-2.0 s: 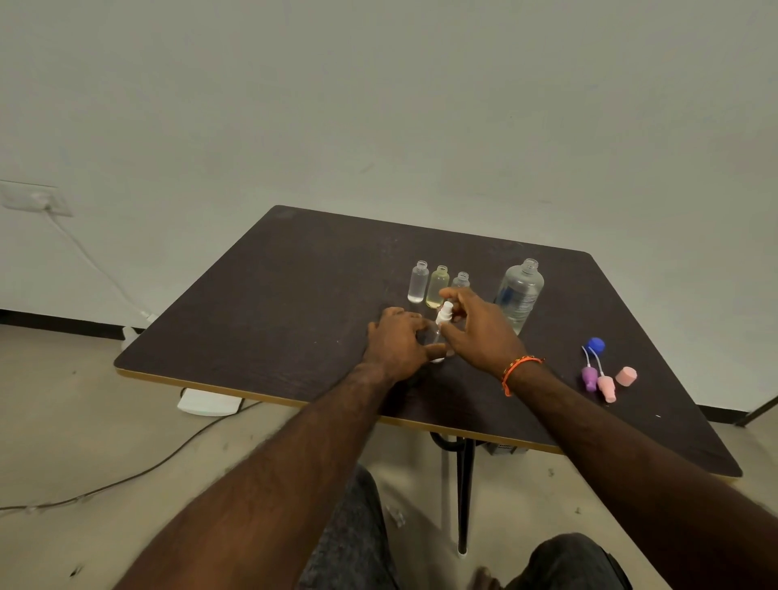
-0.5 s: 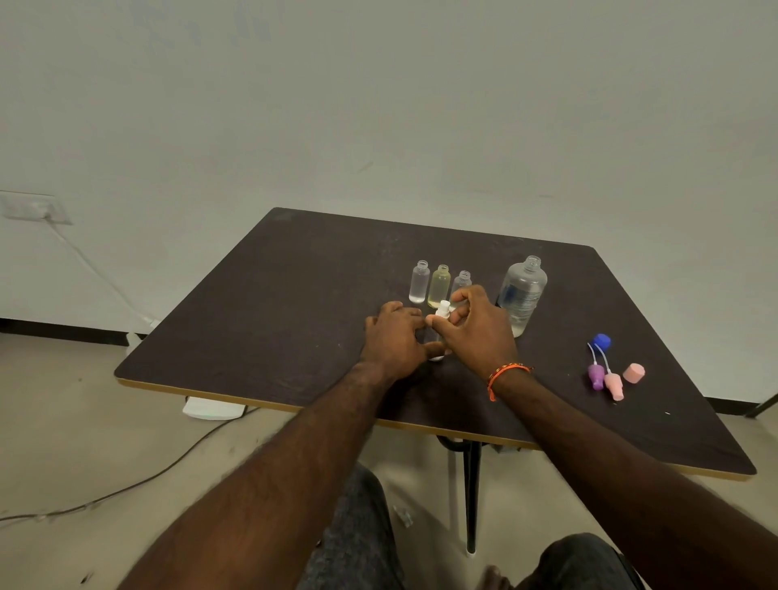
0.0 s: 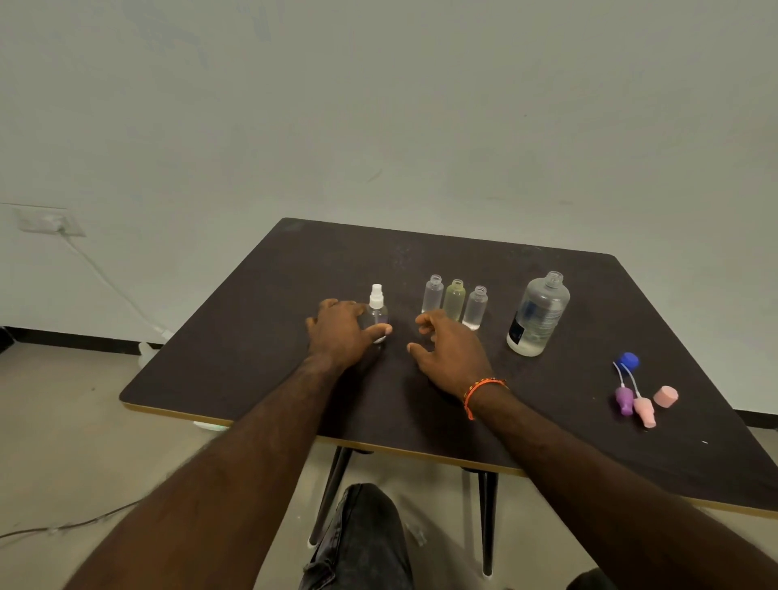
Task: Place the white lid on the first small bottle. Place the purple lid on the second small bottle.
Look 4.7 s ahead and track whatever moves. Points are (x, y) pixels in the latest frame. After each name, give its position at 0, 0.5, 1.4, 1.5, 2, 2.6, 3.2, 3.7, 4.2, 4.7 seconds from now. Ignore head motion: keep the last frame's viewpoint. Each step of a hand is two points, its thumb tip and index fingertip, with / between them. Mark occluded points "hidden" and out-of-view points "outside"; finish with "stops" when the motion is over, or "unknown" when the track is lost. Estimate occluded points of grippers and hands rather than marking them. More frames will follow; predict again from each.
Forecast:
white spray lid: (377, 297) (358, 282) stops
small bottle with purple label: (376, 324) (358, 309) stops
small clear bottle: (433, 296) (433, 296) (431, 297) (431, 297) (436, 327) (467, 351) stops
purple spray lid: (625, 399) (625, 399) (625, 399) (625, 399) (625, 399) (586, 362) (542, 318) (491, 323) (477, 323) (479, 324)
left hand: (387, 322)/(365, 313) (379, 319)/(333, 280) (431, 310)/(428, 287) (433, 310)/(431, 296) (440, 341)/(432, 329) (475, 366)/(466, 339) (478, 360)/(469, 342) (475, 361)/(467, 354) (475, 361)/(461, 345) (476, 362)/(461, 344)
right hand: (408, 345)/(417, 320) (427, 341)/(434, 319) (460, 334)/(463, 323) (463, 338)/(465, 325) (497, 358)/(499, 348) (617, 390)/(632, 380) (533, 324)/(528, 307) (497, 326)/(479, 319) (470, 333)/(473, 311) (464, 331)/(481, 309)

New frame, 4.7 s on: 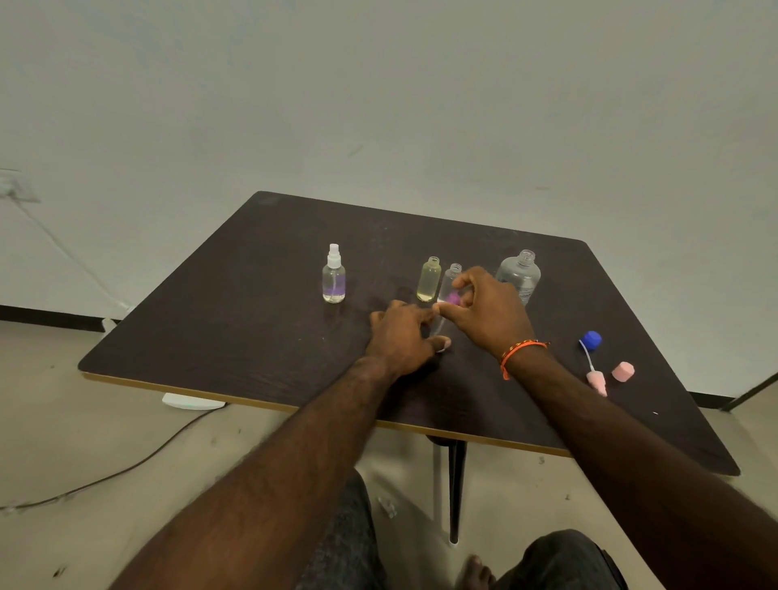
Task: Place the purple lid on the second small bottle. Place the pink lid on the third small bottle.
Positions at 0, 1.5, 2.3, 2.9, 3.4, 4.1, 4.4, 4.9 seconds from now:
small clear bottle: (440, 330) (425, 326) (367, 285) stops
purple spray lid: (452, 299) (434, 298) (369, 258) stops
small yellowish bottle: (429, 280) (429, 280) (429, 280) (429, 280) (430, 278) (448, 326) (473, 342) (498, 349)
left hand: (448, 337)/(435, 320) (428, 331)/(421, 322) (367, 321)/(356, 281) (433, 314)/(418, 260) (429, 292)/(423, 265) (456, 336)/(442, 312) (480, 353)/(468, 324) (503, 358)/(493, 331)
right hand: (438, 306)/(455, 285) (422, 314)/(429, 295) (369, 286)/(378, 254) (458, 333)/(460, 295) (445, 317)/(447, 295) (477, 357)/(482, 337) (540, 369)/(552, 355) (600, 373)/(612, 376)

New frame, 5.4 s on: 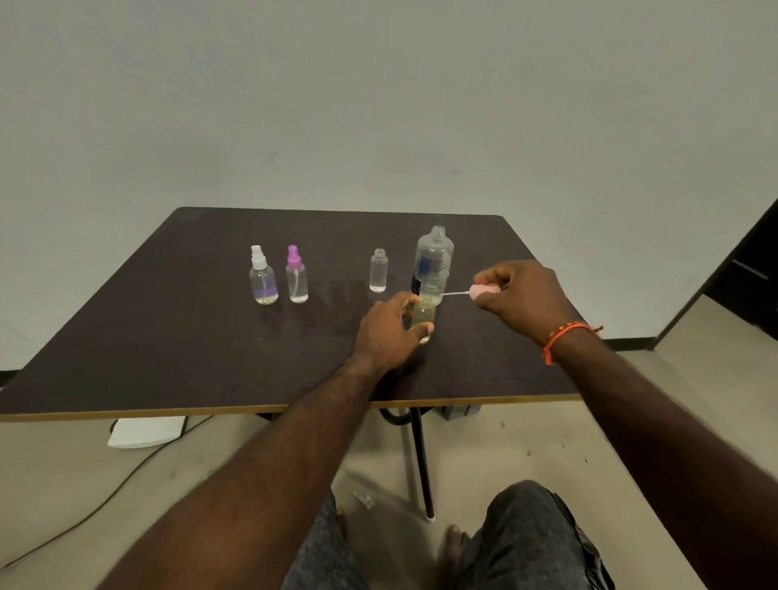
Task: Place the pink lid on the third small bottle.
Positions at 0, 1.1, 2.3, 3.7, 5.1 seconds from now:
small yellowish bottle: (423, 319) (423, 319) (422, 322) (420, 323) (249, 294)
pink spray lid: (484, 292) (426, 286) (427, 292) (426, 293) (245, 270)
left hand: (431, 327)/(415, 299) (434, 327)/(418, 305) (431, 326)/(420, 313) (428, 326)/(418, 315) (259, 300)/(248, 289)
right hand: (478, 295)/(478, 284) (412, 294)/(431, 296) (416, 305)/(436, 271) (409, 309)/(427, 286) (267, 298)/(263, 292)

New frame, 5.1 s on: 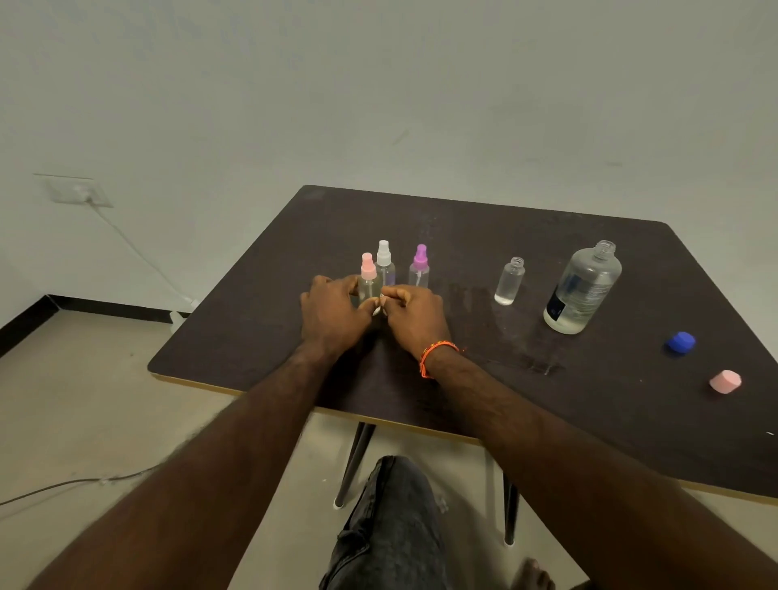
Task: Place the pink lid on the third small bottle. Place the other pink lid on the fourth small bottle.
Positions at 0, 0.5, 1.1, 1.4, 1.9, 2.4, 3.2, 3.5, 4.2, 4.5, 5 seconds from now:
small clear bottle: (509, 281) (509, 281) (509, 281) (509, 281) (512, 284) (549, 341) (613, 361) stops
pink round cap: (726, 381) (726, 381) (726, 381) (726, 381) (726, 381) (726, 381) (724, 382) (675, 352) (637, 335) stops
left hand: (378, 298)/(367, 284) (368, 294)/(357, 274) (498, 335)/(472, 295) (538, 316)/(501, 280) (526, 290)/(511, 277) (567, 353)/(550, 327) (625, 370)/(605, 329) (627, 373)/(611, 338) (624, 373)/(615, 355) (624, 373)/(612, 346) (624, 372)/(613, 338)
right hand: (387, 299)/(383, 290) (380, 300)/(370, 293) (541, 335)/(534, 317) (558, 332)/(551, 308) (562, 333)/(556, 314) (585, 364)/(581, 341) (724, 383)/(724, 374) (680, 353)/(672, 340) (623, 342)/(644, 334) (635, 343)/(638, 317) (631, 335)/(660, 314)

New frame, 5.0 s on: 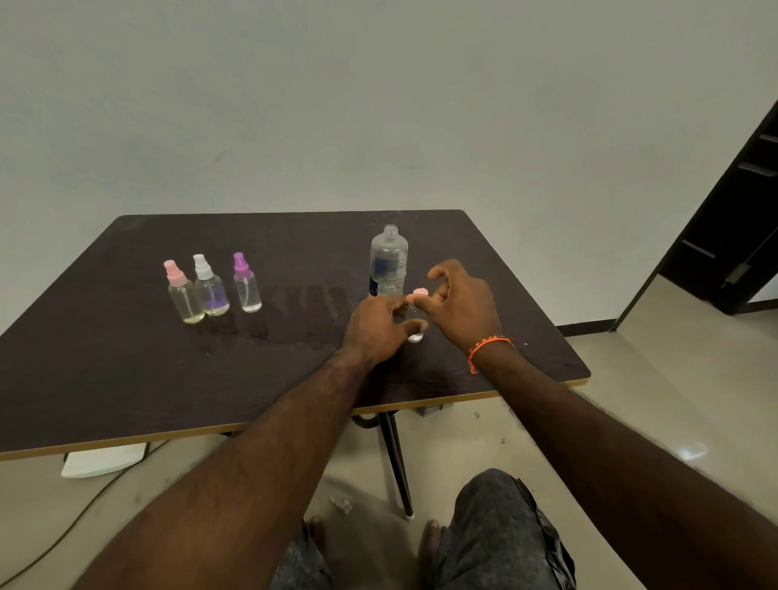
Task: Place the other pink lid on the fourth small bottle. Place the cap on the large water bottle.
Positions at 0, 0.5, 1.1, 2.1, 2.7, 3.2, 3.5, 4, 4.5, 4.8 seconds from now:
small clear bottle: (416, 321) (415, 321) (416, 320) (287, 302) (271, 289) stops
pink round cap: (421, 294) (420, 293) (421, 292) (285, 279) (266, 265) stops
large clear water bottle: (388, 263) (388, 263) (388, 263) (388, 263) (388, 263) (388, 263) (388, 263) (389, 268) (368, 296) (366, 296)
left hand: (423, 325)/(415, 301) (422, 326)/(414, 305) (422, 324)/(412, 307) (284, 323)/(279, 292) (273, 315)/(269, 302) (402, 315)/(383, 283) (421, 289)/(378, 269) (411, 274)/(383, 250) (388, 308)/(364, 273) (389, 307)/(366, 273)
right hand: (413, 293)/(431, 273) (409, 295)/(414, 276) (414, 296)/(422, 281) (288, 287)/(289, 280) (286, 279)/(295, 258) (424, 296)/(425, 288) (473, 300)/(478, 292) (448, 292)/(460, 268) (387, 306)/(385, 279) (403, 309)/(400, 284)

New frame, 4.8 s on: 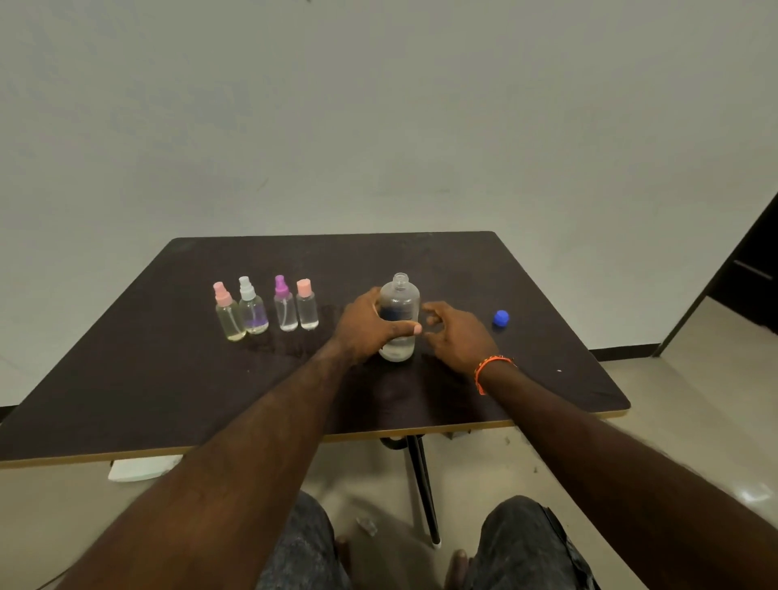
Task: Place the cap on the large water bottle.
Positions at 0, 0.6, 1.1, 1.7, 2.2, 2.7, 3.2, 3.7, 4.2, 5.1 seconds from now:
blue bottle cap: (501, 319) (496, 317) (416, 265) (400, 272) stops
right hand: (434, 332)/(431, 307) (493, 322)/(494, 320) (420, 266)/(415, 253) (395, 275)/(399, 260) (392, 283)/(395, 261) (393, 281)/(394, 257) (389, 282)/(398, 262) (388, 270)/(399, 272) (379, 276)/(410, 288) (386, 293)/(395, 256)

